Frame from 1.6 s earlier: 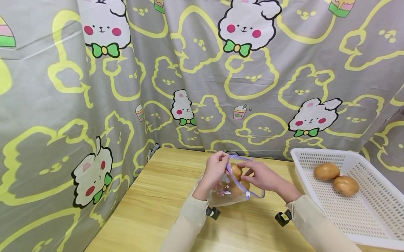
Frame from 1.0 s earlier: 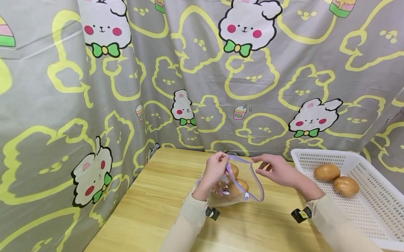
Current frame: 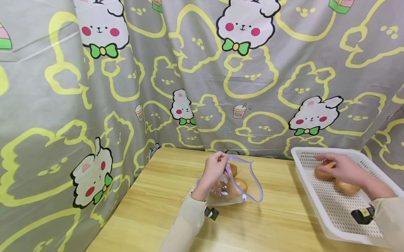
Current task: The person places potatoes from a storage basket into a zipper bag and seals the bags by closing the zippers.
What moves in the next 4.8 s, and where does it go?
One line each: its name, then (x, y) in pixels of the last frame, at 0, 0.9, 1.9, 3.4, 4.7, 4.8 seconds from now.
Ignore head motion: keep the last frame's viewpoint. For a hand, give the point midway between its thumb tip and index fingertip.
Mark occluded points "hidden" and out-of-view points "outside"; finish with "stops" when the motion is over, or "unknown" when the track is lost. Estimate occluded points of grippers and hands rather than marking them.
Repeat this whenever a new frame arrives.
brown potato: (347, 186) (346, 185) (345, 187) hidden (314, 165) (310, 165)
right hand: (318, 165) (344, 176) (344, 181) unknown

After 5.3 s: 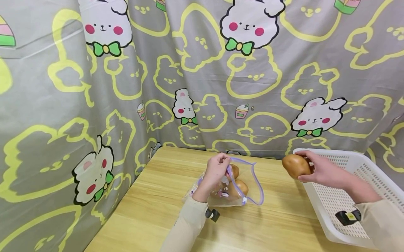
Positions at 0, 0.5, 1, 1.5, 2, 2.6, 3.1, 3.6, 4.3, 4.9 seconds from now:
brown potato: (297, 167) (282, 169) (266, 172) (252, 177) (246, 177) (243, 179) (240, 176) (237, 174) stops
right hand: (298, 168) (283, 170) (267, 173) (253, 177) (247, 177) (243, 183) (239, 177) (240, 177) (256, 168) (300, 158)

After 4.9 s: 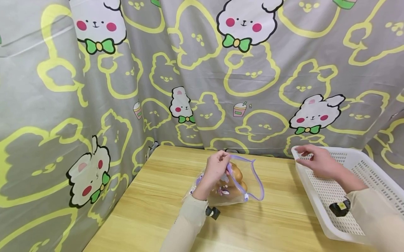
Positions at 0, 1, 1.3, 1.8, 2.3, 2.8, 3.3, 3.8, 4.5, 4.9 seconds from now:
brown potato: hidden (327, 169) (326, 170) (325, 171) (324, 174) (325, 176) (325, 171) (327, 166) (309, 166) (296, 168)
right hand: (298, 156) (327, 171) (328, 171) (328, 173) (327, 176) (327, 177) (326, 171) (327, 164) (306, 163) (293, 165)

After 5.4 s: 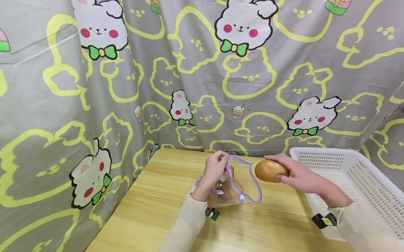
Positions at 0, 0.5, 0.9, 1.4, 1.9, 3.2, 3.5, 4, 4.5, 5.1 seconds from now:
brown potato: (272, 171) (257, 178) (248, 181) (245, 183) (240, 184) (235, 182) (232, 182) (227, 188) hidden hidden
right hand: (272, 168) (257, 176) (248, 180) (245, 184) (240, 187) (234, 183) stops

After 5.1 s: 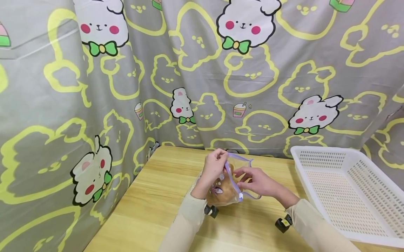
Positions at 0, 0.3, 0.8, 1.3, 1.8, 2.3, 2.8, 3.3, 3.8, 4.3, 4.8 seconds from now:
clear printed zipper bag with purple seal: (225, 183) (225, 182) (225, 179) (228, 179) (231, 173) (234, 172) (236, 172) (234, 172) (231, 172) stops
left hand: (228, 156) (228, 155) (223, 152) (218, 150) (211, 145) (212, 145) (213, 146) (210, 148) (206, 142) (206, 143) (239, 145)
right hand: (236, 181) (238, 185) (242, 186) (252, 171) (256, 161) (262, 155) (268, 152) (270, 155) (270, 151) (268, 154) (267, 155)

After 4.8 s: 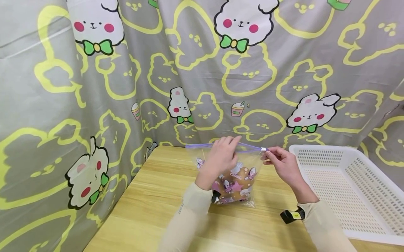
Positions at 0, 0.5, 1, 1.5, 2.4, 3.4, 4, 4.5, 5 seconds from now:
clear printed zipper bag with purple seal: (229, 175) (226, 176) (227, 176) (228, 177) (229, 178) (232, 180) (235, 182) (234, 184) (233, 176)
left hand: (238, 145) (257, 148) (263, 154) (260, 154) (258, 156) (237, 155) (212, 153) (200, 155) (205, 145)
right hand: (266, 154) (266, 153) (266, 154) (268, 155) (268, 156) (272, 160) (275, 161) (277, 162) (270, 146)

